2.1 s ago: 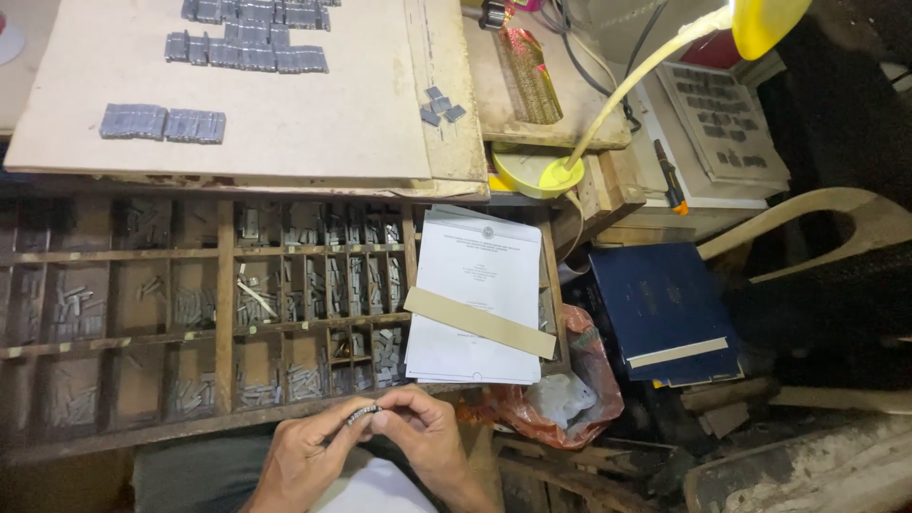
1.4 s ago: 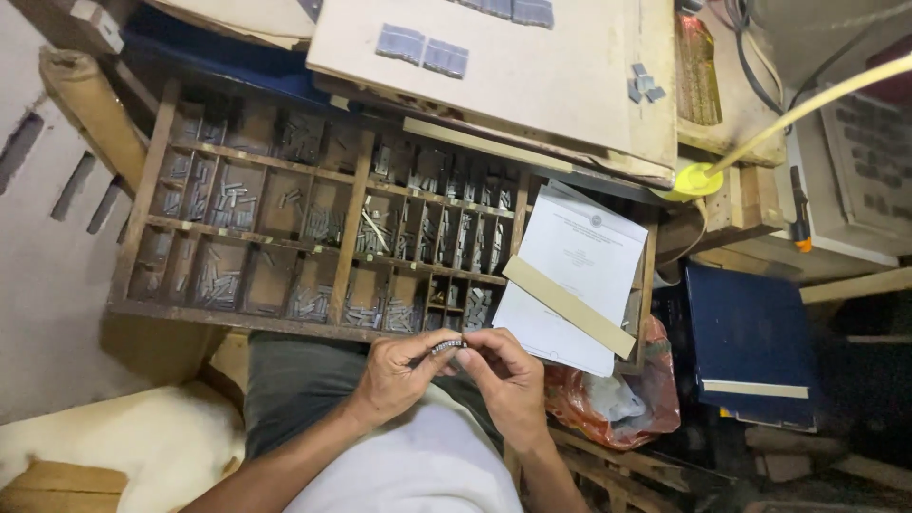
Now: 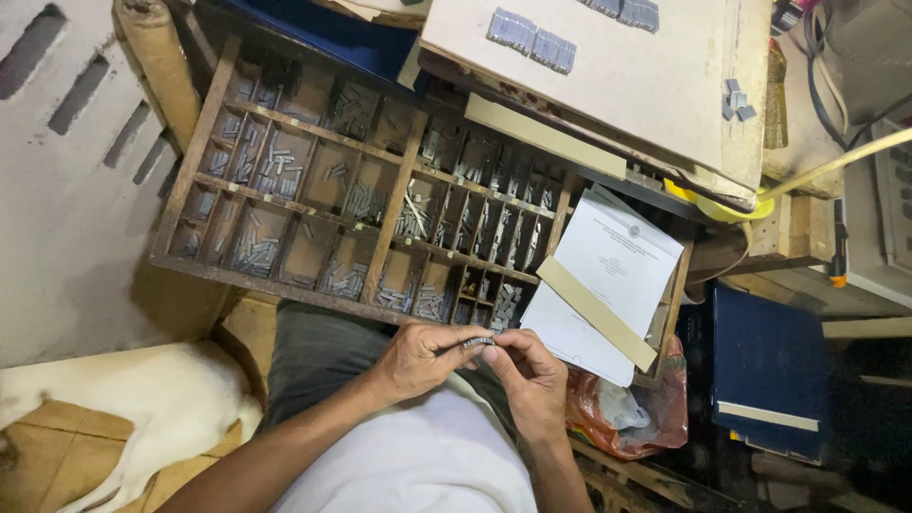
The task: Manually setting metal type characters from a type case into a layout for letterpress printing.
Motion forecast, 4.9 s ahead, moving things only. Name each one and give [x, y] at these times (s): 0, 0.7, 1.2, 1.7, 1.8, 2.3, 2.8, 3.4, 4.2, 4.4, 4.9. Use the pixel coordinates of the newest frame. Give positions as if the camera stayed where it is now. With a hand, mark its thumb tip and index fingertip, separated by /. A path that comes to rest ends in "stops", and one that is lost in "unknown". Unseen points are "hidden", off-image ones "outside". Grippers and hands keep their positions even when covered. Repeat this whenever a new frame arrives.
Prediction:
row of grey metal type: [477, 342] [477, 344] [478, 345] [478, 344] [477, 344] [475, 345] [441, 320] [350, 319] [383, 326] [422, 337] [465, 350]
left hand: [482, 352]/[494, 333] [482, 355]/[493, 333] [483, 355]/[493, 332] [482, 354]/[492, 332] [481, 353]/[492, 332] [481, 355]/[492, 334] [450, 328]/[458, 315] [353, 316]/[369, 307] [391, 330]/[404, 316] [434, 348]/[443, 323] [477, 364]/[485, 341]
right hand: [489, 352]/[492, 341] [489, 356]/[492, 341] [489, 355]/[493, 342] [489, 356]/[492, 341] [489, 355]/[492, 340] [488, 356]/[491, 343] [495, 320]/[494, 315] [325, 151]/[324, 150] [441, 297]/[453, 269] [469, 319]/[478, 292] [501, 343]/[512, 318]

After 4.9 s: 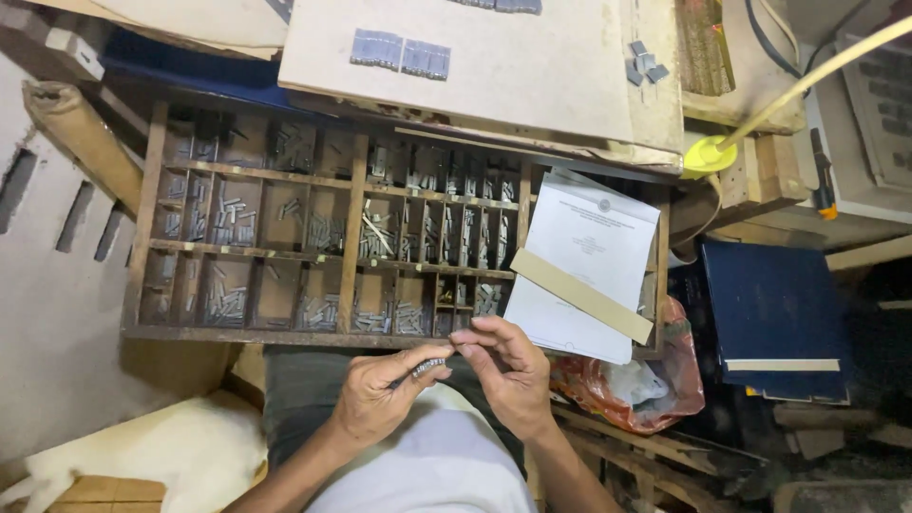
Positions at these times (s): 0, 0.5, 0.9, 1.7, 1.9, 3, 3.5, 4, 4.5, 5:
row of grey metal type: [429, 365] [431, 361] [434, 360] [426, 364] [442, 370] [442, 362] [444, 369] [431, 360] [363, 330] [300, 327]
stack of white printed sheets with cardboard strip: [581, 266] [581, 266] [581, 266] [581, 266] [581, 266] [593, 240] [578, 252] stops
left hand: [443, 376]/[447, 351] [448, 374]/[449, 343] [447, 370]/[448, 342] [445, 370]/[446, 347] [455, 379]/[459, 353] [455, 373]/[461, 353] [451, 373]/[458, 348] [439, 368]/[447, 341] [374, 333]/[384, 321] [296, 328]/[319, 310]
right hand: [467, 350]/[473, 323] [466, 349]/[473, 314] [461, 349]/[471, 311] [509, 364]/[499, 349] [572, 371]/[571, 362] [582, 324]/[580, 314] [465, 373]/[461, 348] [444, 366]/[440, 355] [404, 313]/[404, 315] [258, 201]/[257, 201]

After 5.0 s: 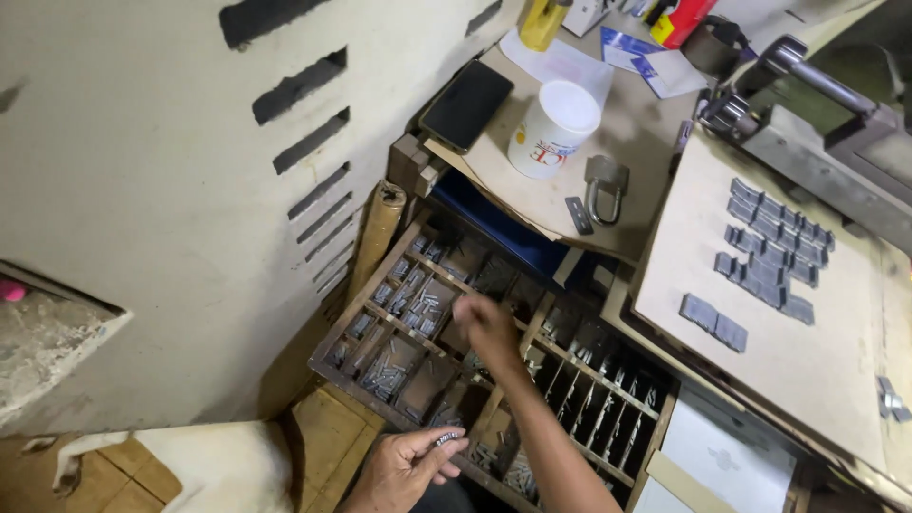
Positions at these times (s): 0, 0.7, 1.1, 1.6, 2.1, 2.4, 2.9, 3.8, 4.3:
row of grey metal type: [446, 439] [464, 440] [476, 458] [416, 461] [435, 439] [442, 452] [448, 458] [436, 457] [442, 464]
left hand: [449, 441]/[463, 429] [465, 449]/[475, 421] [477, 467]/[490, 437] [424, 469]/[435, 451] [439, 449]/[453, 426] [441, 458]/[453, 431] [445, 466]/[459, 437] [443, 467]/[454, 445] [449, 475]/[462, 451]
right hand: [459, 313]/[454, 311] [478, 455]/[473, 429] [490, 466]/[486, 453] [436, 413]/[437, 412] [456, 355]/[464, 328] [455, 465]/[447, 439] [458, 466]/[453, 459] [547, 505]/[544, 505] [533, 474]/[532, 458]

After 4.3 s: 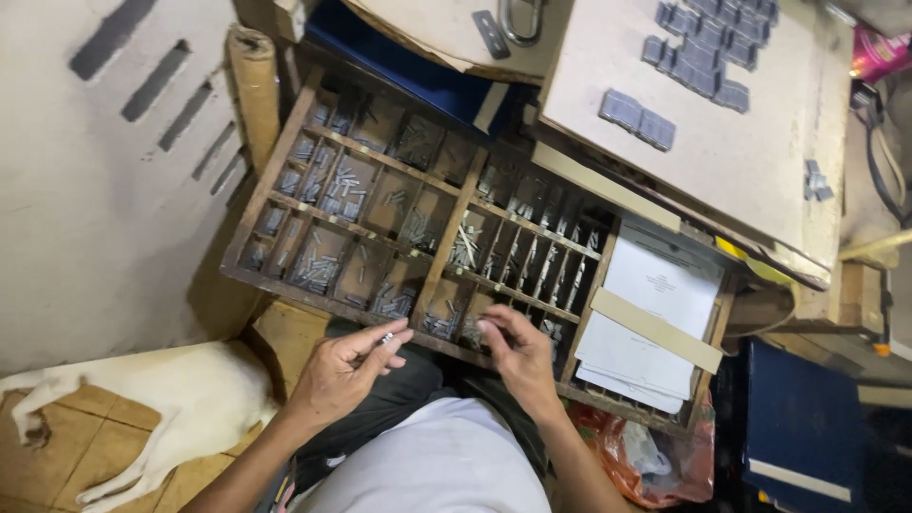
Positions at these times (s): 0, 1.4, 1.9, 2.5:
left hand: [393, 346]/[407, 323] [399, 351]/[412, 319] [389, 354]/[405, 328] [389, 334]/[404, 303]
right hand: [481, 329]/[479, 316] [402, 359]/[394, 335] [415, 316]/[412, 315] [422, 250]/[413, 239]

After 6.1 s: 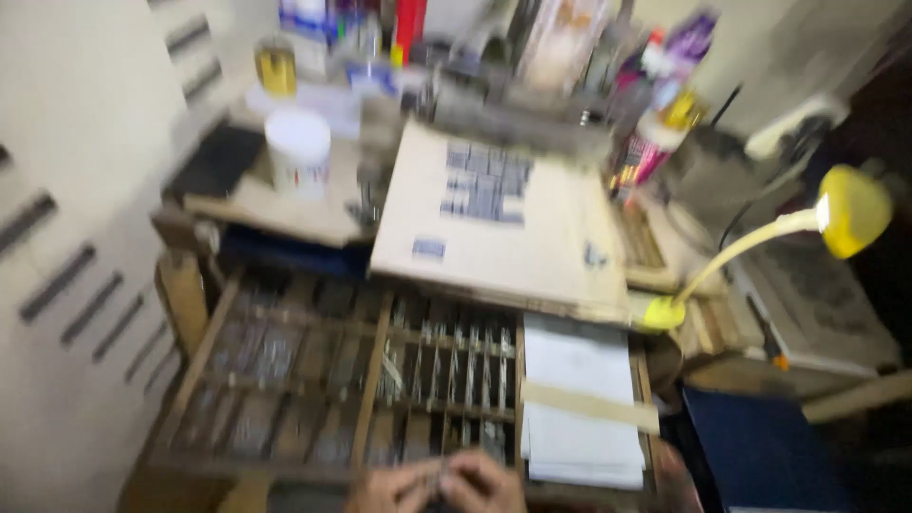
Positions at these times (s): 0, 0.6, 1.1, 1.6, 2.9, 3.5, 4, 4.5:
row of grey metal type: [437, 480] [441, 483] [421, 478] [341, 489] [305, 473] [270, 473] [319, 470] [330, 482]
left hand: [436, 484]/[451, 464] [437, 493]/[450, 466] [422, 489]/[431, 466] [341, 491]/[357, 483] [299, 484]/[304, 456] [267, 480]/[276, 452] [308, 479]/[317, 453] [322, 488]/[328, 458]
right hand: [444, 481]/[443, 472] [449, 491]/[447, 472] [446, 481]/[444, 477] [323, 353]/[319, 358] [292, 483]/[284, 469] [309, 447]/[308, 439] [371, 450]/[366, 437] [318, 484]/[310, 470]

